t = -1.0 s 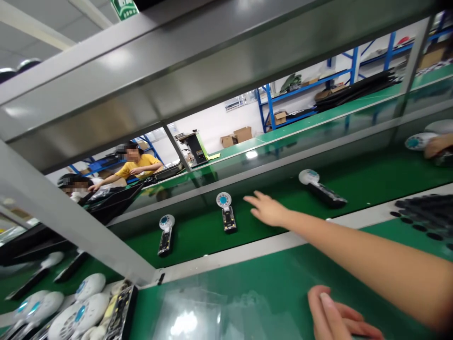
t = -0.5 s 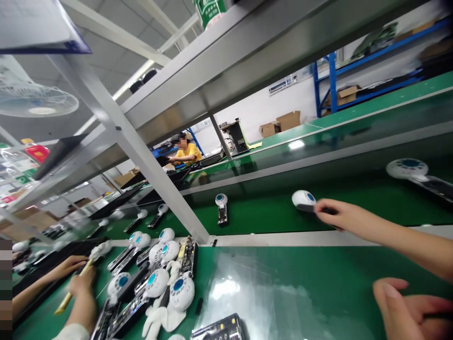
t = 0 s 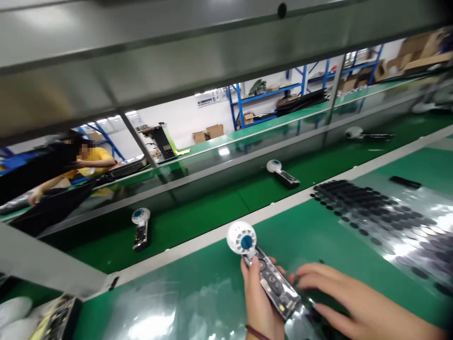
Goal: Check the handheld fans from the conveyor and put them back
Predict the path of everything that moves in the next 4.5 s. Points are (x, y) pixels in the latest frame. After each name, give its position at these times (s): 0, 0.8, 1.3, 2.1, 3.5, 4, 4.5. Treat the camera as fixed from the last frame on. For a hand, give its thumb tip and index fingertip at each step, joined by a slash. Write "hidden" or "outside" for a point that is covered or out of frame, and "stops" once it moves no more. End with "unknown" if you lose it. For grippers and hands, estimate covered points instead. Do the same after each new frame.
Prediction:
white and black handheld fan: (260, 267) (269, 269) (273, 263) (270, 262) (277, 263) (293, 256) (297, 255)
left hand: (253, 255)/(257, 255) (250, 256)/(270, 264) unknown
right hand: (315, 312)/(293, 299) (309, 304)/(320, 306) (277, 263)/(279, 270) (279, 269)/(277, 271) (278, 253)/(268, 221) (277, 249)/(269, 222) (278, 247)/(270, 220)

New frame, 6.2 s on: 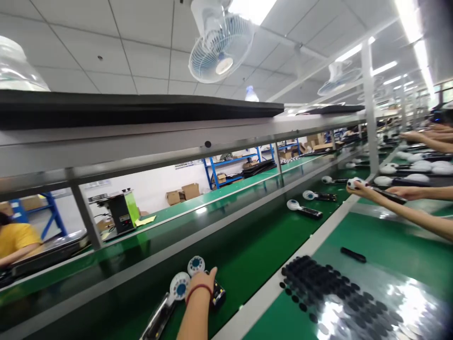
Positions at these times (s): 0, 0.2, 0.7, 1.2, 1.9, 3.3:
white and black handheld fan: (202, 276) (207, 300) outside outside outside outside

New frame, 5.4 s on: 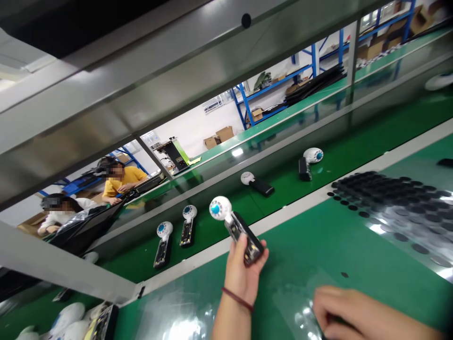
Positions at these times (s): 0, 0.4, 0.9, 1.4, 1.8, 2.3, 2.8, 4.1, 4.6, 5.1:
white and black handheld fan: (236, 228) (287, 274) (289, 261) (288, 259) (288, 260) (288, 260) (284, 270) (198, 219) (212, 219) (212, 219)
white and black handheld fan: (188, 225) (188, 225) (188, 225) (188, 225) (188, 225) (188, 225) (188, 225) (188, 225) (254, 180) (302, 202)
round black pad: hidden (289, 263) (295, 278) hidden hidden hidden hidden hidden hidden hidden
left hand: (242, 234)/(247, 236) (314, 291)/(283, 272) (325, 299)/(285, 270) (325, 299)/(286, 268) (324, 298)/(288, 269) (327, 298)/(291, 271) (313, 295)/(284, 268) (200, 219)/(197, 220) (256, 186)/(256, 189) (274, 205)/(279, 210)

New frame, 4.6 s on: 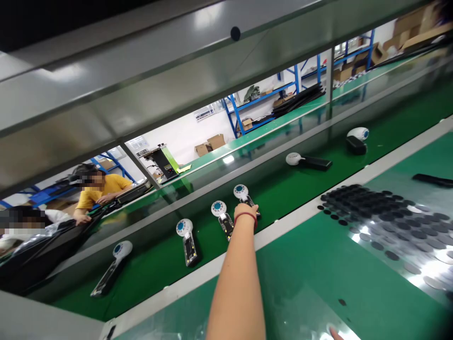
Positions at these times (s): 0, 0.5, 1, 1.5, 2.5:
white and black handheld fan: (246, 199) (275, 233) outside hidden (246, 323)
left hand: (247, 198)/(247, 201) (267, 223)/(271, 228) (290, 323)/(280, 320) outside/(281, 321) (275, 334)/(255, 309)

